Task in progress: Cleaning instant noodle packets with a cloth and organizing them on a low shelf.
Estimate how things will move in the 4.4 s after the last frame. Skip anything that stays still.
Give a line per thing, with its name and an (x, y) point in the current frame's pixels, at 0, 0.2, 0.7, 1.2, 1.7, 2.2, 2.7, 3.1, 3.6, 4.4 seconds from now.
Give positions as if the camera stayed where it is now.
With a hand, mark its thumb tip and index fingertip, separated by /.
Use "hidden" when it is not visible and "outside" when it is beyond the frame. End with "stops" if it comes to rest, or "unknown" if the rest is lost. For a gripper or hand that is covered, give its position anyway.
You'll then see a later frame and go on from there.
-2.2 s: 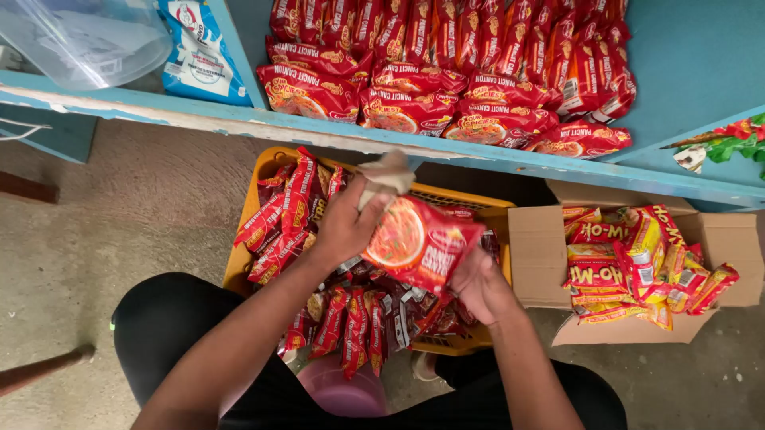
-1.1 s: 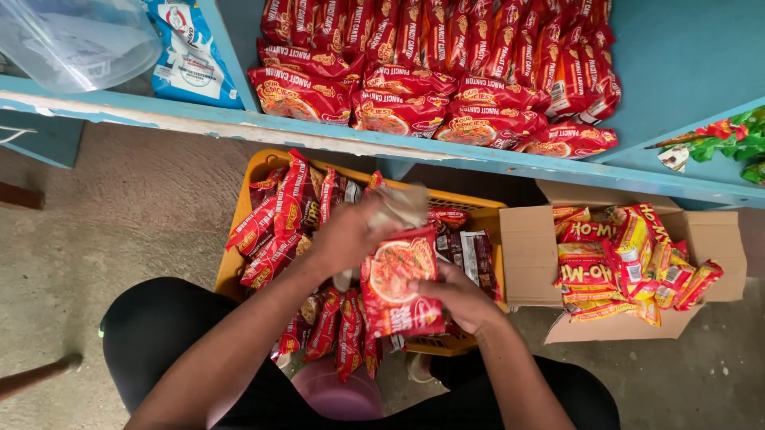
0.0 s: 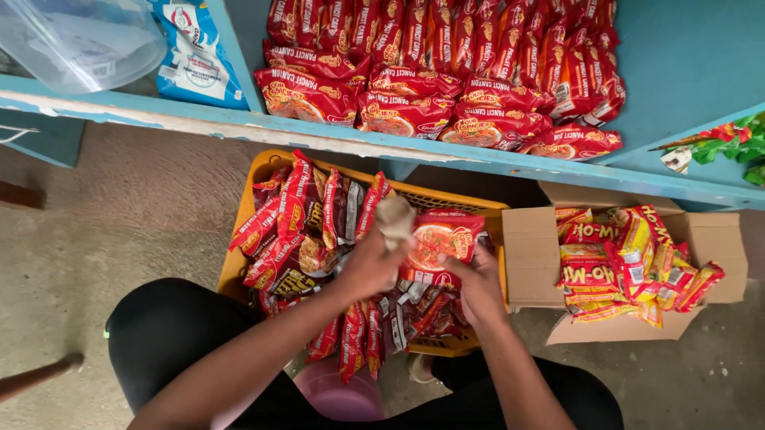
beige striped cloth: (393, 225) (387, 216) (386, 265) (368, 200) (397, 231) (416, 250) (392, 228) (387, 219) (384, 225) (394, 245)
red Pancit Canton noodle packet: (440, 247) (428, 259) (452, 242) (412, 251) (442, 261) (452, 232) (410, 292) (422, 270) (436, 260) (450, 222)
left hand: (413, 247)/(404, 224) (403, 220)/(405, 200) (364, 201)/(397, 221) (392, 217)/(392, 211) (427, 266)/(415, 233) (429, 285)/(431, 250) (406, 247)/(402, 216) (405, 240)/(408, 227) (411, 260)/(416, 224) (431, 307)/(442, 282)
right hand: (440, 260)/(448, 240) (431, 275)/(435, 255) (451, 266)/(467, 239) (454, 252)/(458, 218) (458, 240)/(450, 234) (463, 244)/(445, 239) (417, 265)/(413, 248) (432, 263)/(431, 243) (448, 243)/(441, 231) (478, 231)/(448, 231)

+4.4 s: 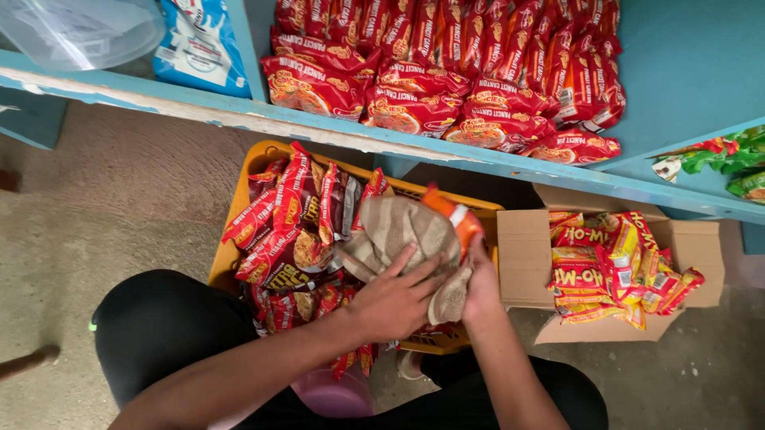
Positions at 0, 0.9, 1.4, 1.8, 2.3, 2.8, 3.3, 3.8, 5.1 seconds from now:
beige striped cloth: (404, 245) (384, 270) (384, 270) (384, 270) (384, 270) (384, 270) (384, 270) (384, 270) (391, 260)
red Pancit Canton noodle packet: (457, 223) (461, 242) (444, 237) (457, 261) (562, 200) (629, 103) (621, 120) (622, 134) (589, 116)
left hand: (439, 309)/(451, 284) (414, 225)/(419, 208) (438, 271)/(439, 242) (443, 261)/(446, 221) (516, 210)/(529, 174) (584, 103)/(582, 90) (580, 108)/(585, 105) (605, 166)/(620, 106) (404, 259)/(411, 232)
right hand: (485, 234)/(454, 233) (485, 245)/(476, 233) (514, 234)/(449, 221) (516, 251)/(469, 232) (615, 236)/(570, 212) (650, 257)/(620, 230) (643, 251)/(613, 224) (620, 252)/(589, 227) (617, 245)/(590, 227)

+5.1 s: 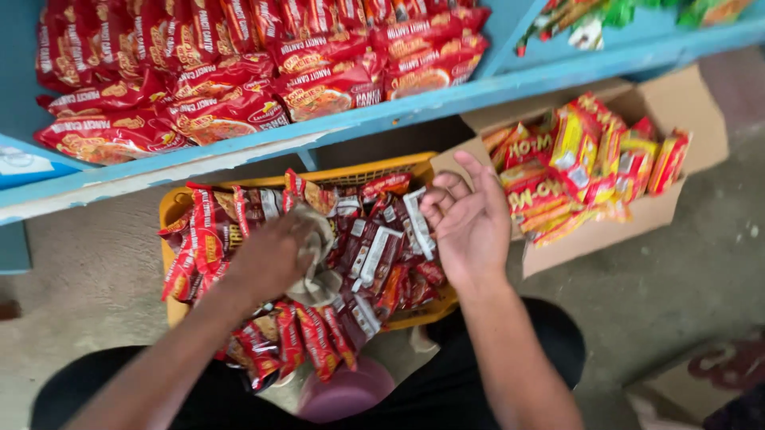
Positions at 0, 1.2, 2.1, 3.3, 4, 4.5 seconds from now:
beige striped cloth: (313, 257) (215, 202) (300, 262) (241, 241) (184, 264) (189, 222)
red Pancit Canton noodle packet: hidden (449, 245) (294, 193) (305, 260) (281, 254) (333, 254)
left hand: (312, 256)/(313, 225) (202, 223)/(185, 201) (299, 286)/(284, 230) (265, 252)/(238, 213) (216, 221)/(225, 224) (230, 240)/(227, 222)
right hand: (491, 167)/(461, 156) (437, 267)/(442, 271) (353, 255)/(366, 224) (295, 301)/(309, 240) (302, 297)/(289, 247) (339, 258)/(347, 238)

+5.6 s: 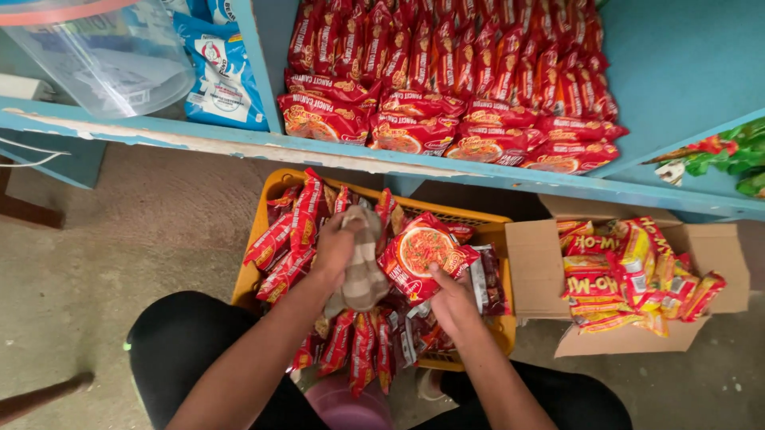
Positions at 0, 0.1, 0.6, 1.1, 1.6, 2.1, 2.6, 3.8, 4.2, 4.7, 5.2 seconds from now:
beige striped cloth: (360, 258) (362, 255) (390, 292) (390, 292) (390, 292) (384, 223) (378, 248) (358, 246) (366, 282) (366, 282) (375, 250)
red Pancit Canton noodle packet: (426, 257) (431, 254) (416, 237) (424, 254) (430, 262) (428, 259) (414, 286) (436, 244) (423, 249) (403, 299) (419, 290)
left hand: (365, 224)/(365, 216) (362, 228)/(361, 221) (407, 245)/(399, 230) (404, 259)/(399, 235) (413, 264)/(409, 242) (397, 245)/(398, 213) (421, 273)/(424, 272) (361, 218)/(353, 200) (394, 238)/(395, 221) (399, 268)/(407, 258) (413, 268)/(432, 255)
right hand: (432, 267)/(440, 245) (447, 262)/(447, 246) (471, 251)/(484, 226) (466, 250)/(466, 244) (439, 286)/(443, 252) (421, 283)/(429, 246) (407, 306)/(408, 283) (438, 276)/(449, 253) (425, 281)/(437, 254) (411, 294)/(411, 268) (419, 281)/(432, 257)

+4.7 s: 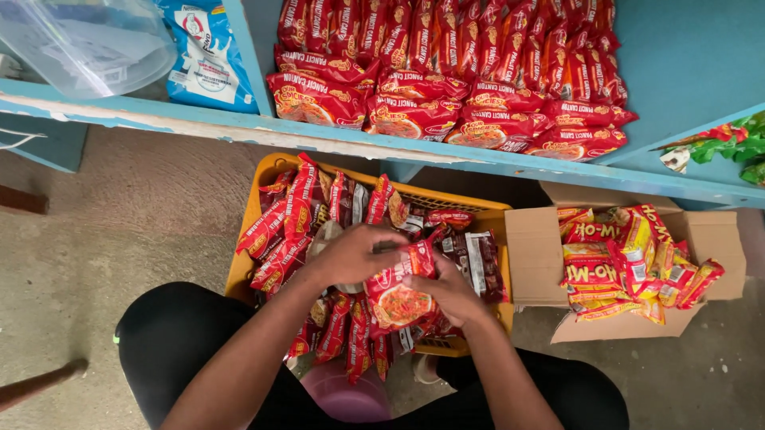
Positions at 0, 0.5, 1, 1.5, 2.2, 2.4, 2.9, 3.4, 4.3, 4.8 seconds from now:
beige striped cloth: (329, 248) (373, 237) (369, 241) (376, 248) (399, 261) (386, 267) (360, 271) stops
red Pancit Canton noodle packet: (402, 287) (419, 276) (422, 278) (412, 263) (449, 230) (488, 231) (448, 251) (469, 232) hidden hidden
left hand: (398, 256)/(406, 245) (413, 256)/(433, 242) (418, 262)/(432, 261) (378, 224)/(393, 216) (445, 305)/(451, 301) (411, 289)/(408, 287) (423, 256)/(414, 224) (440, 243)/(431, 217) unknown
right hand: (410, 281)/(410, 255) (418, 267)/(431, 243) (409, 268)/(421, 243) (438, 257)/(442, 245) (470, 234)/(447, 235) (520, 233)/(498, 222) (462, 243)/(450, 234) (478, 230)/(466, 211) (610, 244)/(605, 219) (604, 239)/(597, 215)

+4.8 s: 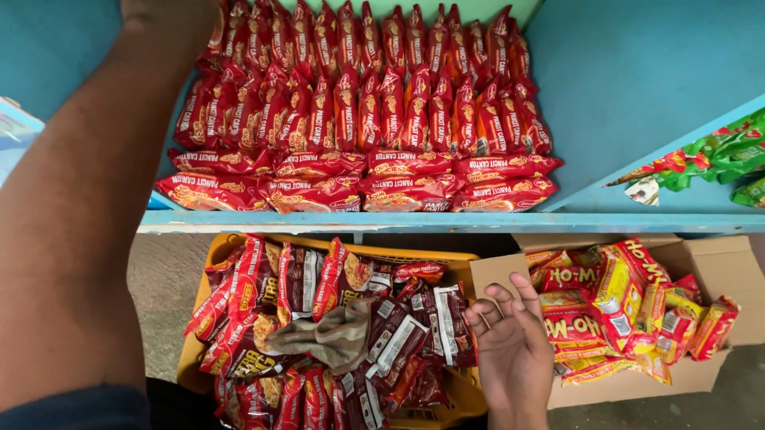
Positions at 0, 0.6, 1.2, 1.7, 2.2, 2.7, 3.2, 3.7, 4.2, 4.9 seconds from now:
beige striped cloth: (327, 337) (327, 337) (327, 337) (350, 327) (351, 326) (356, 325) (354, 316) (270, 263) (285, 275) (279, 314)
red and orange noodle packet: hidden hidden hidden hidden (416, 369) (409, 382) (430, 391) (450, 347) (383, 332) (377, 346)
red Pancit Canton noodle packet: hidden hidden hidden hidden hidden hidden hidden (475, 336) (342, 351) (342, 351)
right hand: (517, 305)/(514, 275) (513, 305)/(507, 286) (516, 309)/(513, 290) (431, 312)/(431, 293) (420, 392)/(432, 380) (404, 383)/(419, 379) (417, 391)/(447, 376) (462, 364)/(489, 337) (367, 371)/(386, 344) (366, 344)/(374, 312)

